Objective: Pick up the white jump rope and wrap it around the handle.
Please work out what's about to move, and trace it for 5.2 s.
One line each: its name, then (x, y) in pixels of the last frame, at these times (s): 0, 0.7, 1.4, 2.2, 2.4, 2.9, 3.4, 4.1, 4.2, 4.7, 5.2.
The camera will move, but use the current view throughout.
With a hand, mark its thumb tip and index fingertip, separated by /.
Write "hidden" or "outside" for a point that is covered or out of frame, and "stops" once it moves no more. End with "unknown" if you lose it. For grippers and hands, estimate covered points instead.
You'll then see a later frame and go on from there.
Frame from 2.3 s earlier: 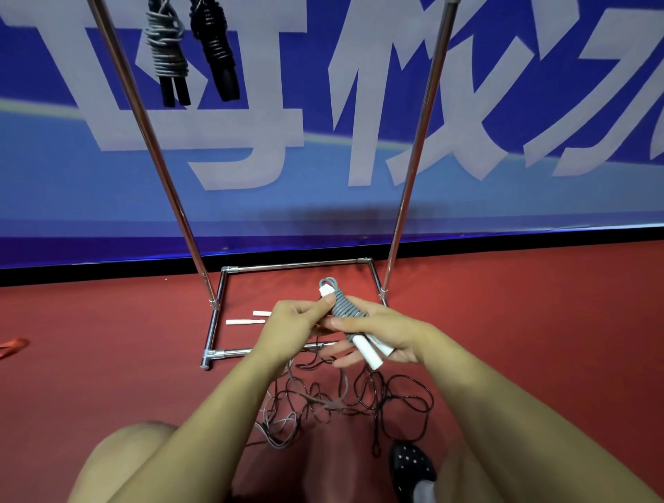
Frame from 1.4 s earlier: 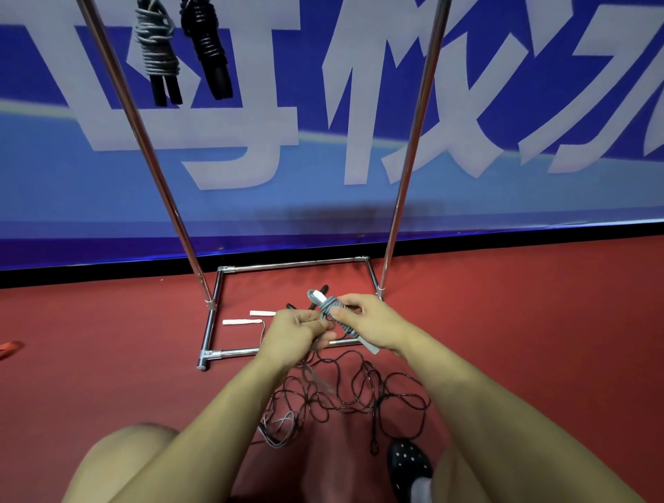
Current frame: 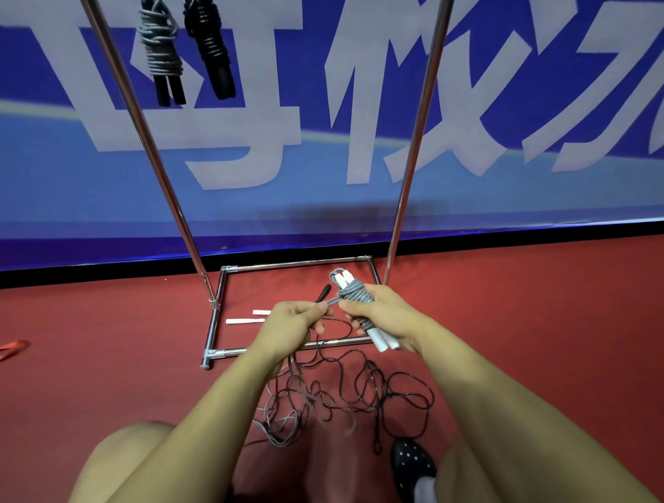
white-handled jump rope with gray cord: (359, 303) (352, 311) (355, 309) (355, 316) (354, 315) (349, 317) (344, 319) (363, 305) (362, 305) (353, 317) (349, 315)
left hand: (326, 303)/(333, 321) (323, 303)/(335, 315) (335, 310)/(323, 340) (328, 305)/(332, 318) (325, 310)/(337, 312) (337, 318)/(345, 318) (327, 312)/(344, 312) (333, 298)/(338, 310) (332, 301)/(330, 320) (322, 306)/(325, 327) (322, 306)/(321, 327)
right hand: (340, 307)/(339, 305) (337, 294)/(330, 304) (330, 310)/(336, 305) (345, 291)/(338, 299) (340, 293)/(335, 291) (340, 295)/(331, 283) (326, 307)/(320, 309) (342, 289)/(341, 290) (341, 291)/(338, 293) (343, 290)/(329, 285) (332, 304)/(334, 293)

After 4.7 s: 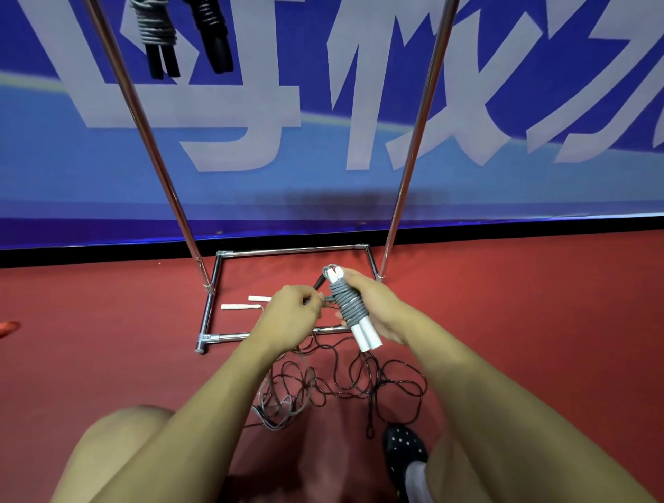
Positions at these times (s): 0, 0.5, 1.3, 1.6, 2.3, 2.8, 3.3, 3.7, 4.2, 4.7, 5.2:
left hand: (319, 293)/(323, 314) (319, 293)/(318, 314) (331, 294)/(332, 313) (323, 290)/(328, 307) (322, 297)/(332, 311) (331, 296)/(334, 313) (333, 296)/(312, 326) (333, 299)/(321, 312) (325, 290)/(321, 312) (328, 290)/(335, 306) (319, 301)/(319, 321)
right hand: (341, 278)/(327, 271) (330, 291)/(332, 280) (329, 294)/(339, 284) (334, 284)/(333, 289) (347, 278)/(334, 273) (334, 289)/(333, 288) (329, 300)/(342, 289) (332, 297)/(341, 286) (348, 281)/(340, 291) (332, 283)/(334, 286) (341, 285)/(336, 290)

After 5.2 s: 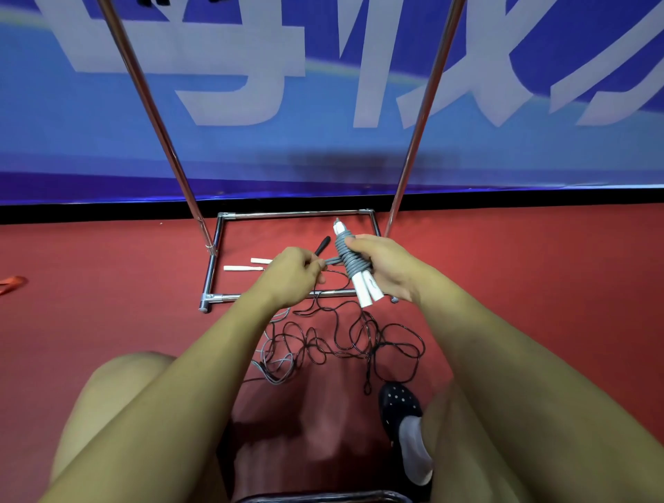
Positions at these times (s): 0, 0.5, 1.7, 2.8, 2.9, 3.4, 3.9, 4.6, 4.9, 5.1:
white-handled jump rope with gray cord: (354, 259) (357, 254) (359, 262) (340, 257) (340, 259) (342, 253) (340, 257) (332, 250) stops
left hand: (321, 259)/(321, 280) (327, 257)/(329, 275) (347, 267)/(359, 242) (326, 237)/(325, 220) (327, 241)/(322, 228) (327, 235)/(318, 221) (324, 236)/(325, 232) (322, 232)/(313, 228) (323, 231)/(328, 222) (318, 225)/(323, 214)
right hand: (344, 244)/(338, 249) (342, 243)/(343, 247) (353, 239)/(337, 243) (339, 248)/(324, 212) (338, 250)/(322, 217) (341, 243)/(328, 210) (337, 251)/(321, 217) (336, 254)/(322, 218) (336, 251)/(322, 219) (334, 246)/(322, 212)

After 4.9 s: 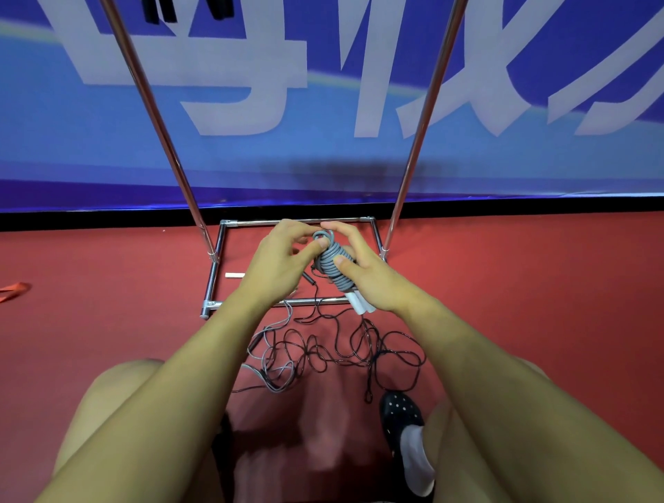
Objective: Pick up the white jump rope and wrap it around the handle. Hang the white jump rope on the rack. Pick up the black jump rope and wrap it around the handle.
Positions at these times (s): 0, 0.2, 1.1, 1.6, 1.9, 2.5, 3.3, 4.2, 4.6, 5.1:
white-handled jump rope with gray cord: (335, 267) (333, 263) (336, 285) (345, 280) (320, 266) (334, 208) outside outside stops
left hand: (324, 239)/(329, 231) (319, 234)/(324, 223) (324, 251)/(313, 269) (319, 240)/(316, 255) (315, 232)/(314, 249) (312, 143)/(324, 158) outside (274, 62)/(272, 61) (291, 258)/(290, 257) (317, 290)/(313, 292)
right hand: (337, 259)/(323, 228) (334, 254)/(323, 221) (332, 270)/(316, 255) (320, 276)/(328, 269) (327, 259)/(321, 245) (337, 164)/(333, 169) outside (297, 85)/(302, 78) (321, 254)/(324, 245) (335, 285)/(346, 279)

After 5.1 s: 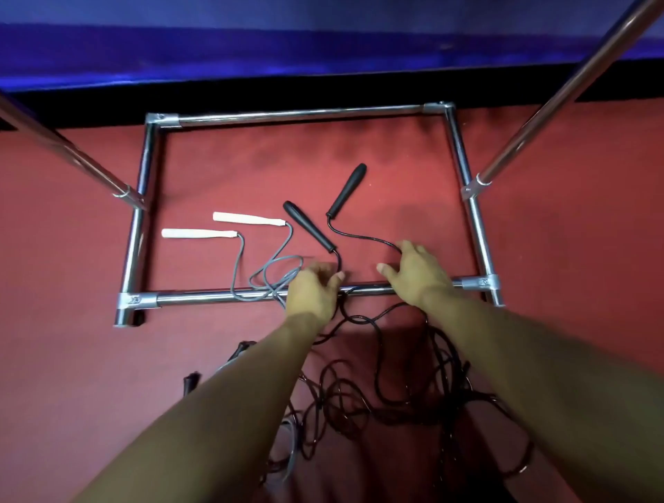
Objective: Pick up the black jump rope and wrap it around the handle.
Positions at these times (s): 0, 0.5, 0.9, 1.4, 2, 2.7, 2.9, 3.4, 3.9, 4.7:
black jump rope: (358, 318) (358, 308) (376, 353) hidden hidden hidden hidden hidden hidden hidden
left hand: (342, 275)/(334, 276) (333, 256)/(347, 260) (391, 307)/(406, 310) unknown
right hand: (378, 264)/(397, 246) (366, 278)/(366, 280) (495, 273)/(455, 327) unknown

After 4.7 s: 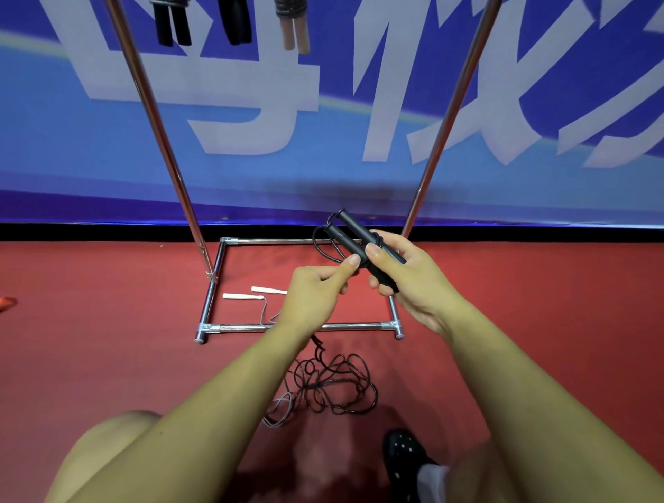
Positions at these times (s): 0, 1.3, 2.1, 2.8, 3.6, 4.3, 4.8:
black jump rope: (361, 246) (358, 243) (366, 274) (374, 261) (365, 292) (386, 260) (368, 270)
left hand: (355, 257)/(343, 298) (354, 271)/(355, 287) (364, 284)/(367, 301) (353, 280)/(354, 317) (354, 276)/(347, 326) (351, 283)/(353, 313) (353, 286)/(355, 314)
right hand: (367, 249)/(368, 236) (362, 258)/(367, 255) (358, 304)/(347, 289) (364, 290)/(369, 279) (349, 318)/(348, 300) (367, 280)/(368, 276) (371, 261)/(363, 284)

